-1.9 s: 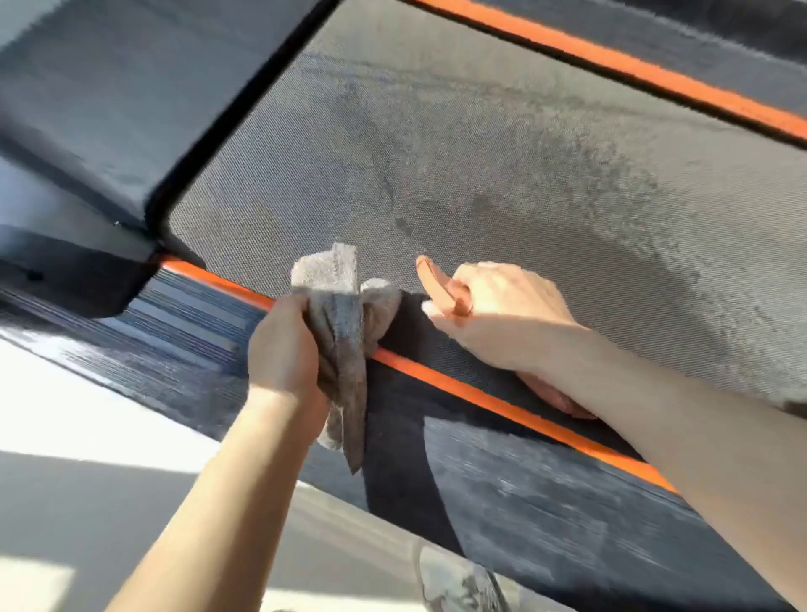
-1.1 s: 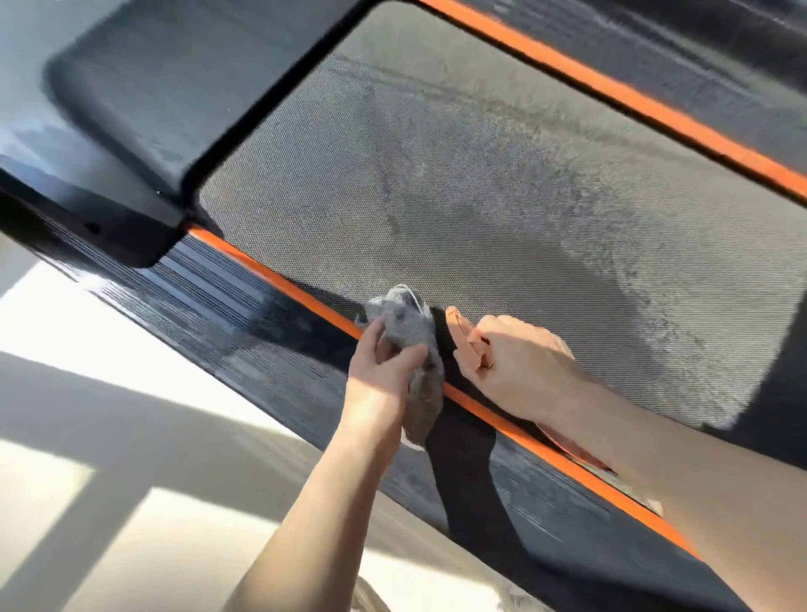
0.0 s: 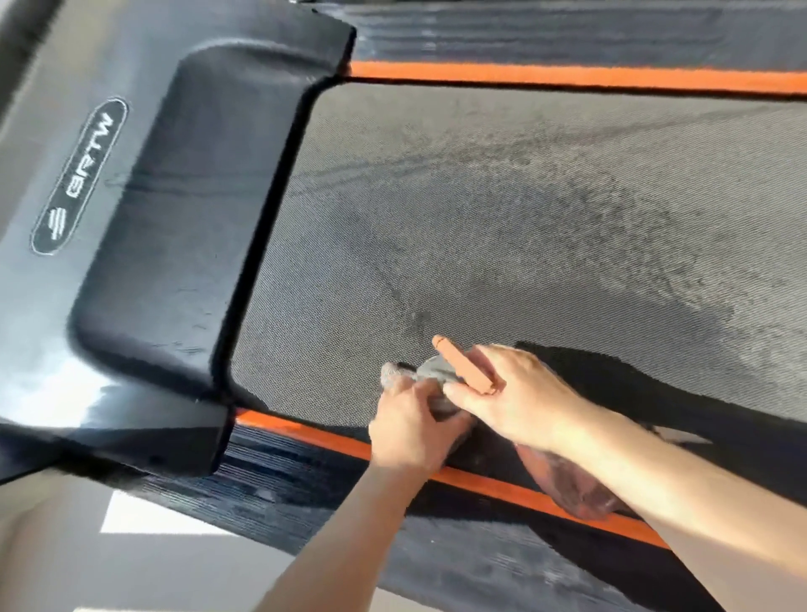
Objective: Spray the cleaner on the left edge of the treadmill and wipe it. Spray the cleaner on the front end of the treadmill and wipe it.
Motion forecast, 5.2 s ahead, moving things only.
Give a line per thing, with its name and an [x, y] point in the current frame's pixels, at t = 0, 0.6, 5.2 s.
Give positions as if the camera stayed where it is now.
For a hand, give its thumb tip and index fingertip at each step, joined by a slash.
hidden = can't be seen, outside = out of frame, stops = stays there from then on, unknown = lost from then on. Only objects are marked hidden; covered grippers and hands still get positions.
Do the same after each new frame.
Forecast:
gray cleaning cloth: [426, 384] [433, 350] hidden
clear spray bottle with orange trigger: [540, 448] [528, 419] hidden
left hand: [473, 416]/[446, 400] [482, 394]/[487, 350] unknown
right hand: [444, 382]/[468, 386] [453, 348]/[474, 347] unknown

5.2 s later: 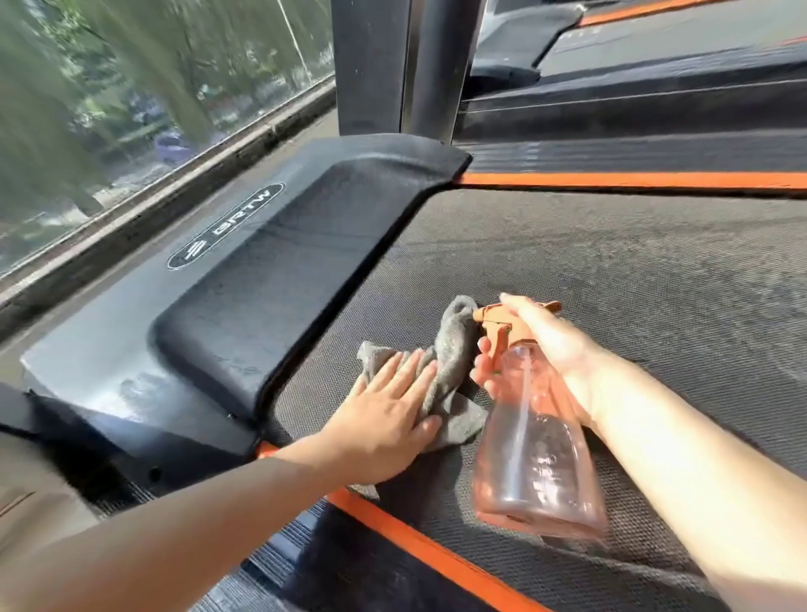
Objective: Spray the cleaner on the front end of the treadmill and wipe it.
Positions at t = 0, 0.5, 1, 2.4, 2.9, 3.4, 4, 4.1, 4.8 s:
gray cleaning cloth: hidden hidden [325, 378] [296, 340] [317, 280] [317, 295] [261, 347] [255, 348] [205, 332]
clear spray bottle with orange trigger: hidden hidden [409, 409] [350, 344] [366, 316] [378, 324] [336, 397] [324, 400] [300, 396]

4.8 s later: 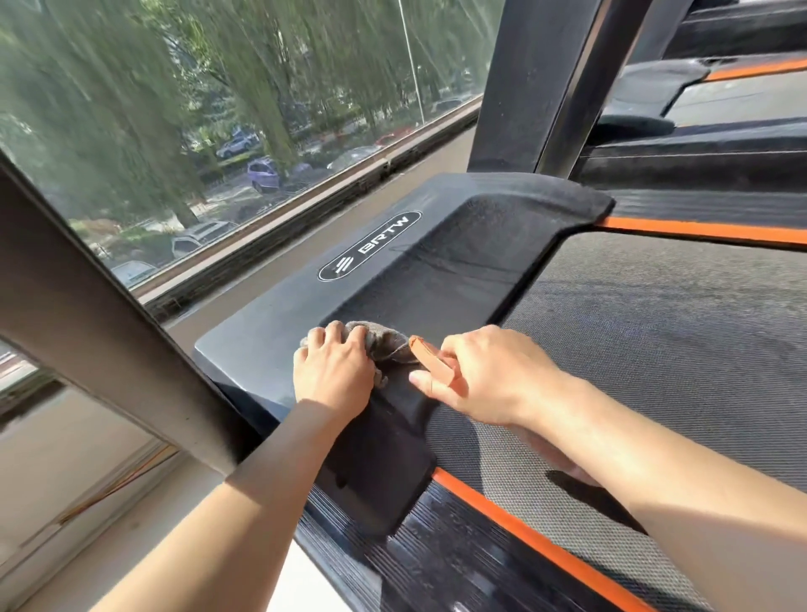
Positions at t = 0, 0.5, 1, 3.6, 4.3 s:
gray cleaning cloth: [373, 343] [401, 317] [425, 295] [459, 305] [500, 285]
clear spray bottle with orange trigger: [517, 423] [552, 379] [545, 363] [609, 339] [609, 339]
left hand: [365, 354]/[359, 330] [442, 342]/[441, 294] [415, 300]/[410, 268] [448, 328]/[454, 287] [484, 307]/[497, 268]
right hand: [409, 372]/[460, 374] [421, 348]/[457, 335] [434, 321]/[474, 325] [446, 315]/[452, 307] [480, 305]/[499, 288]

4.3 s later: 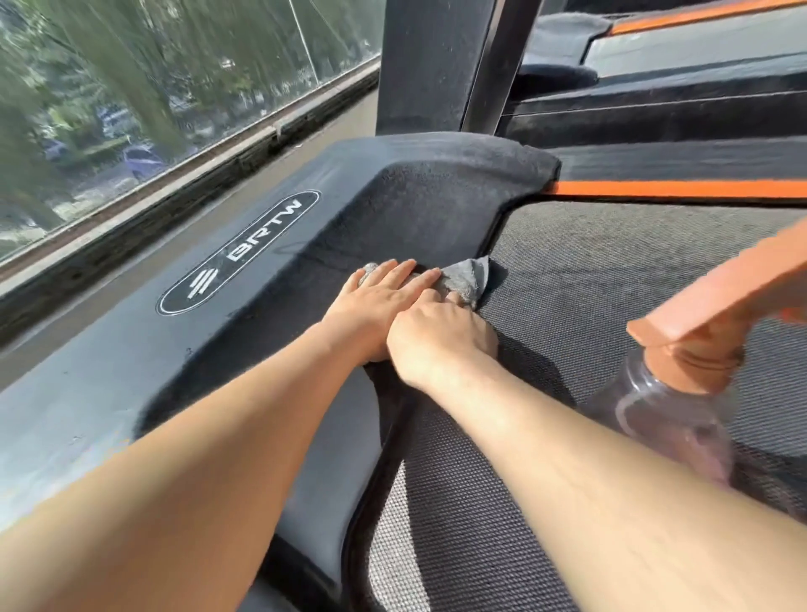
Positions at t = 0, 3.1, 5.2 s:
gray cleaning cloth: [444, 288] [481, 469] outside
left hand: [425, 321]/[436, 263] [488, 498]/[474, 412] outside/[650, 576]
right hand: [420, 323]/[442, 291] outside/[493, 499] outside/[758, 553]

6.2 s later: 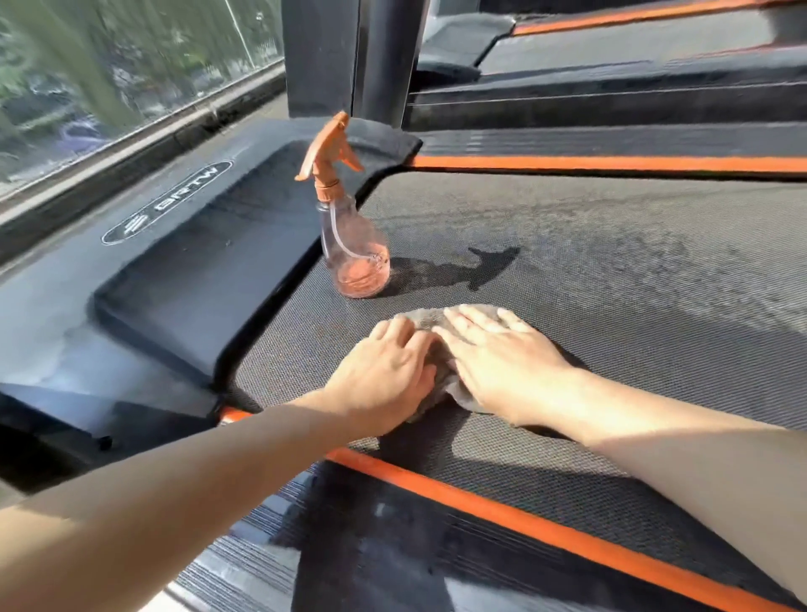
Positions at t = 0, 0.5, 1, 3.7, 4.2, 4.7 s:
gray cleaning cloth: [441, 360] [362, 351] [379, 325] hidden hidden [416, 291]
clear spray bottle with orange trigger: [345, 221] [345, 221] [345, 221] hidden hidden [747, 296]
left hand: [433, 359]/[427, 333] [353, 332]/[363, 318] [376, 305]/[347, 290] unknown

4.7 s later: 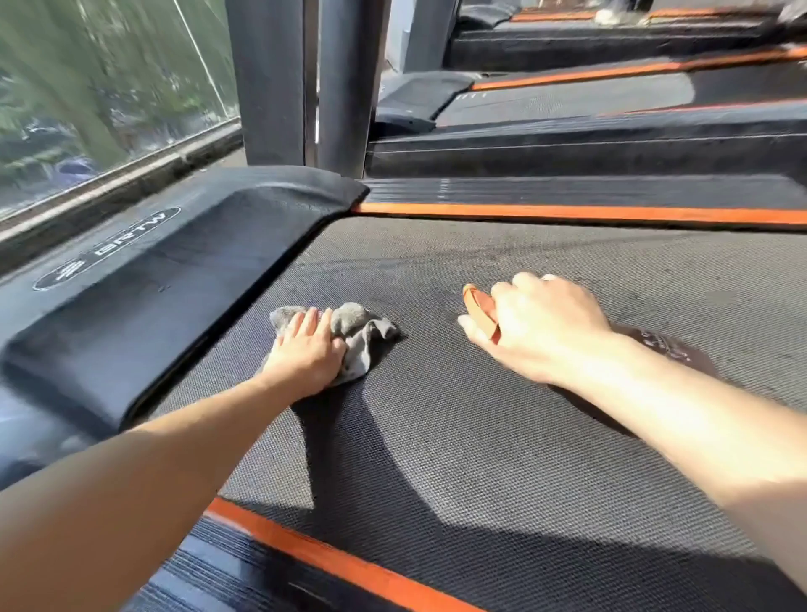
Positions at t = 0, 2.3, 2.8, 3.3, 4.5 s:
gray cleaning cloth: [343, 334] hidden hidden [365, 472] outside
clear spray bottle with orange trigger: [599, 347] [276, 258] stops

